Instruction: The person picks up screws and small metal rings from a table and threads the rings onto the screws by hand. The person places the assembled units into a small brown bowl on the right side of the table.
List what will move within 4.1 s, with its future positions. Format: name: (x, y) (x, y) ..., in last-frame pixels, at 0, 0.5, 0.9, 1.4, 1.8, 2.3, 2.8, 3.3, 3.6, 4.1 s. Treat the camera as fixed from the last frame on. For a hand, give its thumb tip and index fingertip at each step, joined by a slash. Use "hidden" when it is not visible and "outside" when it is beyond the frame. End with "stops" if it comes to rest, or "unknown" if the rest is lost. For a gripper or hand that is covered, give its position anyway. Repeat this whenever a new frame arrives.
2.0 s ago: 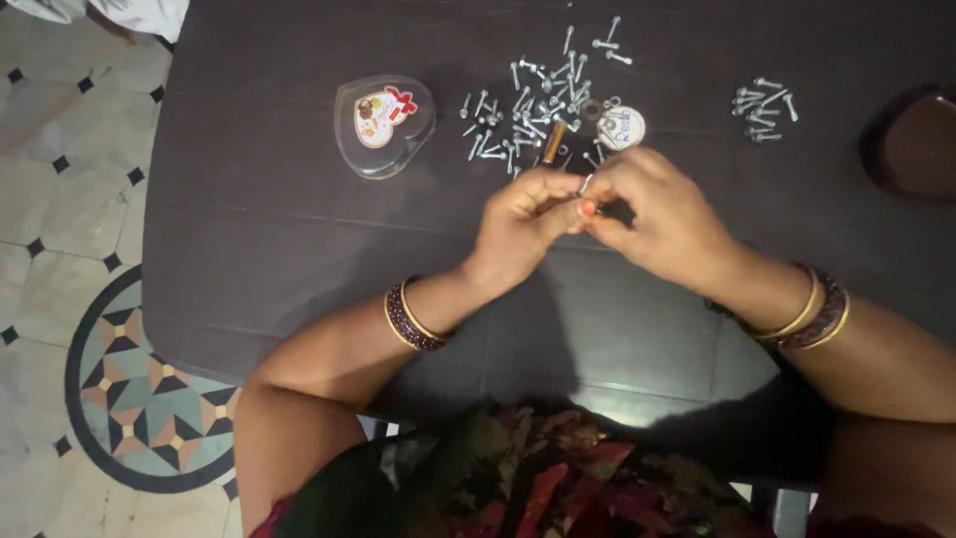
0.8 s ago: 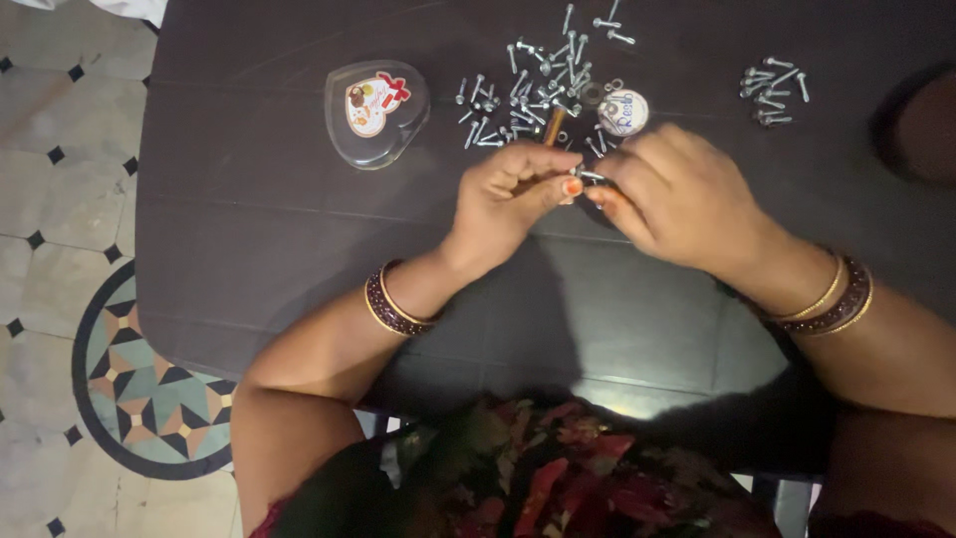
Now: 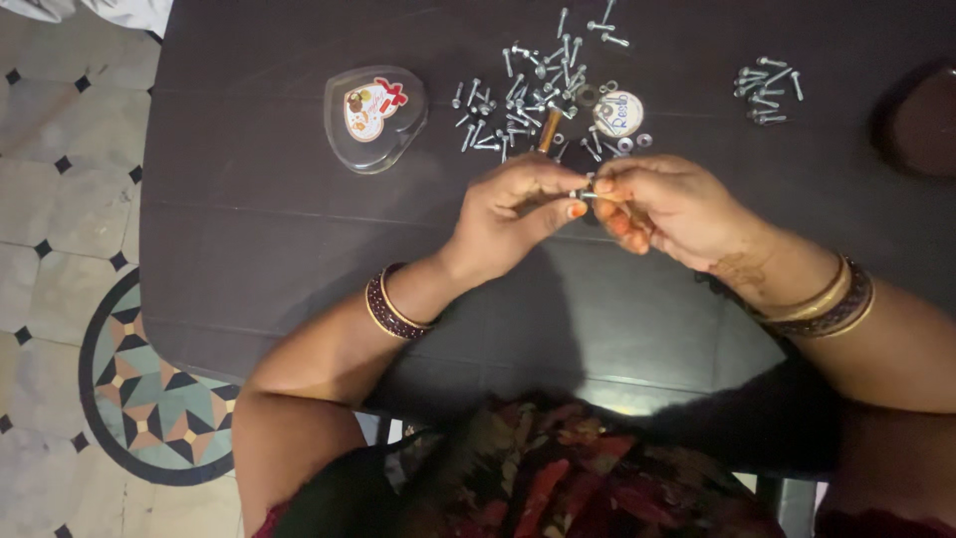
silver screw: (584, 194) (582, 198) (581, 193) (575, 191) (566, 184) (573, 184) (574, 193) (572, 186) (568, 184) (560, 187)
small metal ring: (593, 194) (589, 198) (588, 193) (582, 191) (576, 186) (582, 185) (585, 192) (582, 186) (577, 187) (569, 188)
left hand: (571, 209)/(579, 185) (571, 210)/(580, 185) (569, 208)/(578, 184) (569, 206)/(577, 181) (563, 194)/(569, 169) (568, 195)/(574, 171) (568, 205)/(576, 183) (568, 196)/(574, 177) (557, 186)/(564, 170) (560, 200)/(565, 173)
right hand: (596, 200)/(596, 203) (600, 192)/(591, 204) (600, 199)/(601, 197) (592, 185)/(589, 191) (593, 191)/(592, 187) (594, 189)/(597, 183) (593, 186)/(584, 203) (585, 178)/(577, 196) (583, 199)/(591, 187) (591, 193)/(592, 191)

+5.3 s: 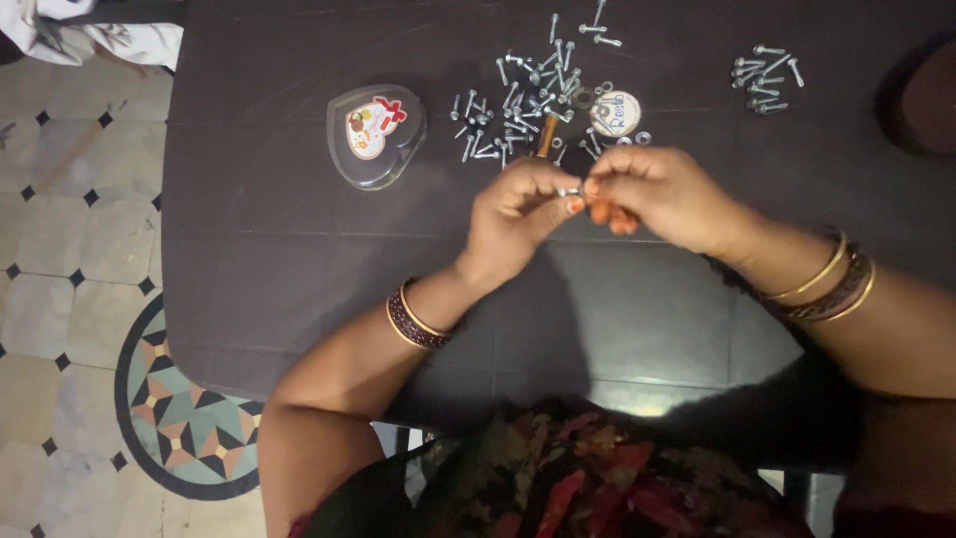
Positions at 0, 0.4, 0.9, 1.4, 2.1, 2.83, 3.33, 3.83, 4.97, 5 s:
left hand: (572, 204)/(573, 184) (574, 206)/(576, 185) (574, 209)/(579, 184) (573, 206)/(576, 180) (552, 176)/(554, 177) (584, 209)/(605, 186) (560, 194)/(573, 170) (562, 187)/(568, 163) (563, 209)/(572, 191) (561, 209)/(570, 189)
right hand: (593, 187)/(593, 195) (598, 185)/(591, 198) (591, 186)/(586, 204) (591, 189)/(598, 184) (598, 173)/(591, 159) unknown

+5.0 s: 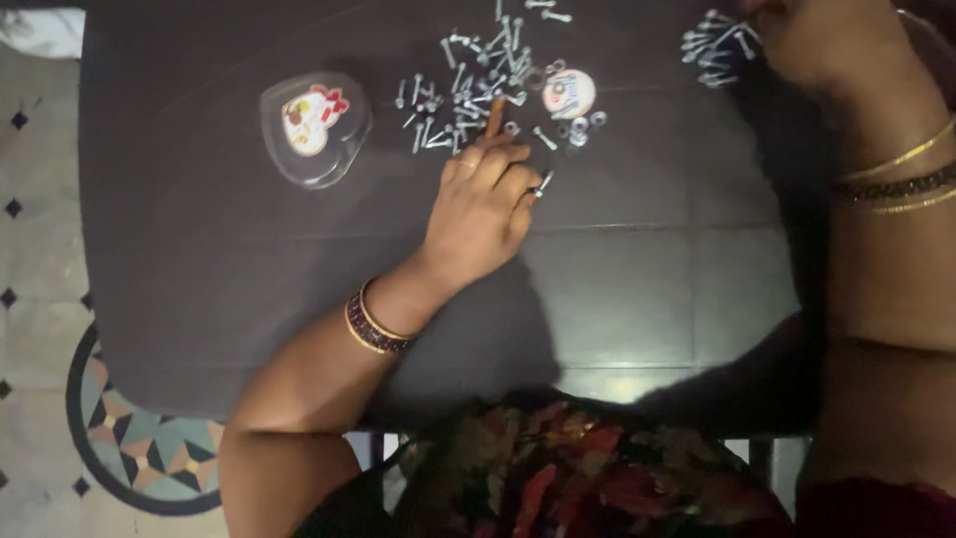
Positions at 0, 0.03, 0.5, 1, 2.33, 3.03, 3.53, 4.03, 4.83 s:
left hand: (527, 199)/(535, 179) (525, 198)/(534, 178) (522, 193)/(534, 161) (525, 185)/(537, 149) (533, 182)/(534, 160) (534, 186)/(537, 154) (530, 192)/(530, 169) stops
right hand: (762, 12)/(758, 11) (762, 12)/(758, 11) (577, 156)/(572, 131) (582, 150)/(566, 133) outside (546, 174)/(543, 180) (548, 165)/(544, 178) (551, 182)/(548, 185) (555, 159)/(549, 175)

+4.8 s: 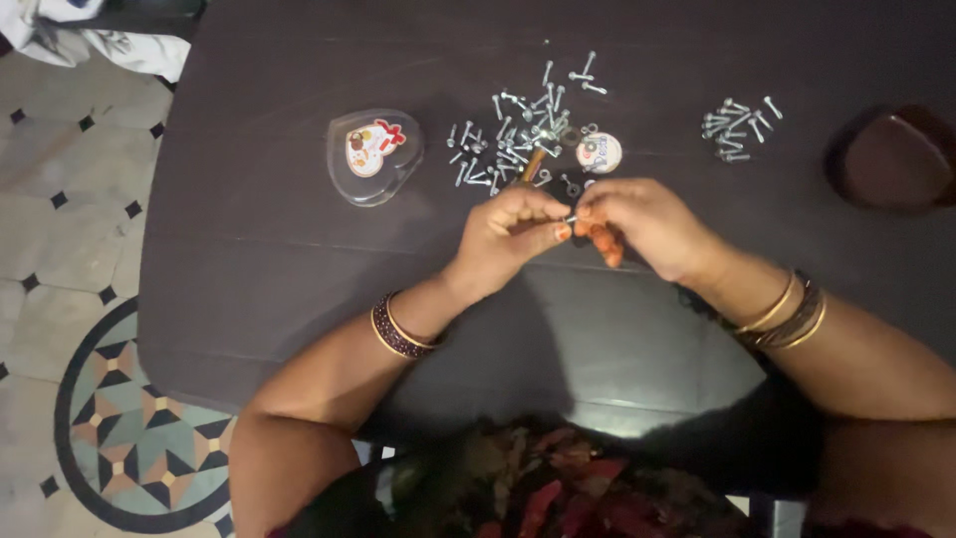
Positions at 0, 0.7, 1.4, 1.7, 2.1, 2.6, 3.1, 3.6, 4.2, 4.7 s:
silver screw: (571, 220) (557, 215) (555, 221) (555, 222) (561, 230) (555, 228) (561, 235) (557, 226) (559, 230) (556, 240)
small metal ring: (575, 218) (562, 215) (564, 221) (563, 222) (569, 231) (569, 233) (568, 235) (567, 233) (565, 230) (565, 243)
right hand: (584, 211)/(577, 225) (572, 232)/(581, 218) (573, 229)/(576, 222) (583, 225)/(580, 227) (579, 228)/(573, 240) (577, 244)/(573, 229) (579, 229)/(575, 246) (571, 230)/(574, 227) (578, 247)/(579, 233) (577, 232)/(571, 246)

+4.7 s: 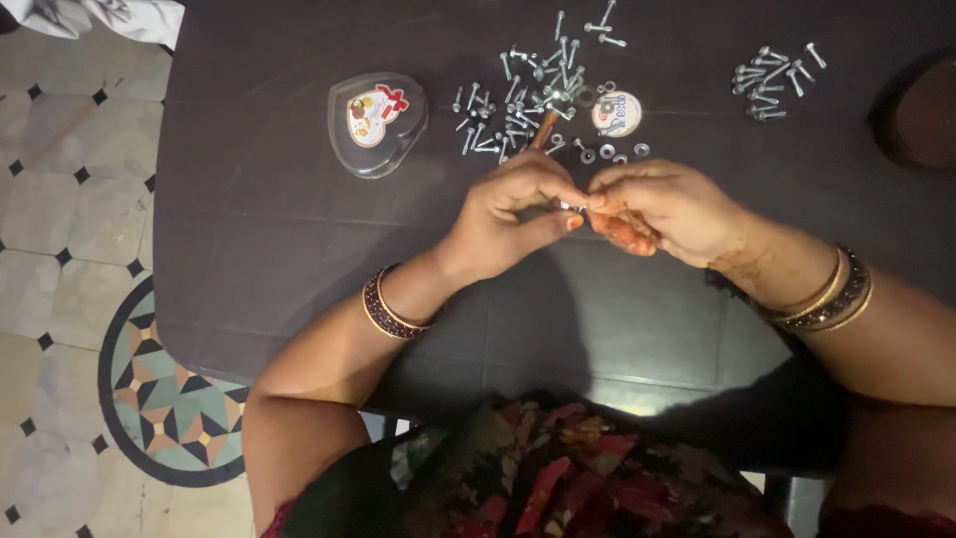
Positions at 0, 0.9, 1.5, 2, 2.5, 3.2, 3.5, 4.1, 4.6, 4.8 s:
silver screw: (572, 206) (563, 185) (564, 184) (566, 191) (572, 197) (581, 187) (573, 184) (577, 194) (569, 190) (578, 182)
small metal ring: (583, 209) (571, 186) (575, 184) (578, 189) (582, 194) hidden hidden hidden hidden hidden
left hand: (570, 218)/(579, 197) (559, 195)/(568, 174) (564, 197)/(573, 171) (555, 197)/(567, 182) (573, 211)/(574, 187) (547, 195)/(572, 167) (560, 192)/(570, 166) (563, 203)/(554, 198) (567, 201)/(556, 196) (568, 195)/(552, 191)
right hand: (596, 197)/(589, 212) (584, 208)/(589, 189) (584, 184)/(582, 193) (592, 209)/(588, 196) (595, 184)/(592, 196) (592, 163)/(575, 196) (579, 174)/(567, 202) (589, 176)/(575, 174) (577, 185)/(572, 183) (597, 174)/(583, 167)

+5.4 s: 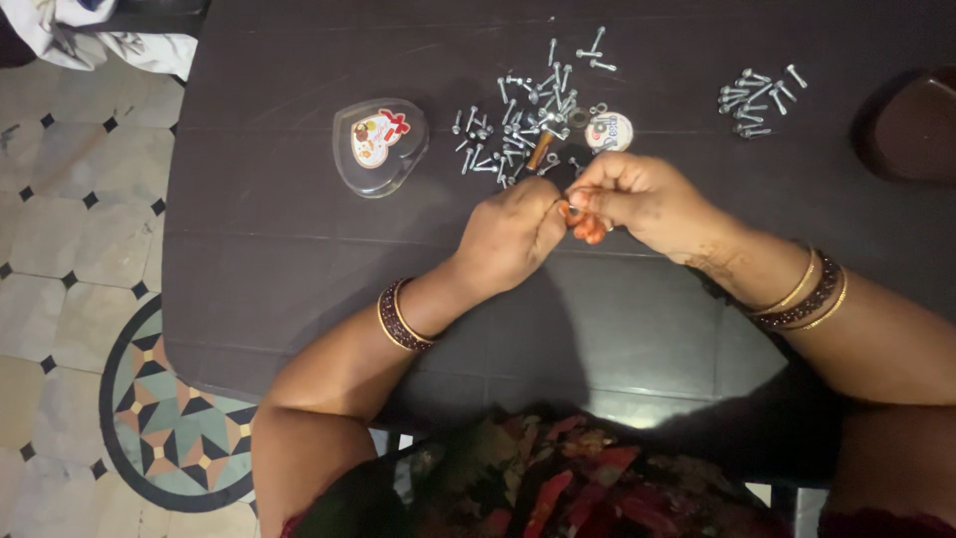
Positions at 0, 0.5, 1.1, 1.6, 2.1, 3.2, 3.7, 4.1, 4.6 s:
silver screw: (571, 208) (571, 205) (570, 197) (571, 205) (575, 215) (568, 198) (569, 204) (567, 212) (569, 230)
small metal ring: hidden hidden hidden hidden hidden (573, 197) (573, 206) (571, 217) (570, 231)
left hand: (567, 212)/(553, 207) (569, 213)/(551, 205) (548, 198)/(554, 219) (567, 209)/(565, 225) (566, 219)/(557, 220) (545, 194)/(549, 228) (553, 204)/(566, 222) (551, 193)/(555, 220) (562, 202)/(573, 226)
right hand: (578, 197)/(570, 207) (578, 189)/(575, 209) (573, 212)/(569, 195) (587, 205)/(574, 193) (586, 218)/(571, 209) (586, 219)/(579, 189) (576, 217)/(568, 194) (589, 212)/(576, 203) (584, 224)/(577, 223)

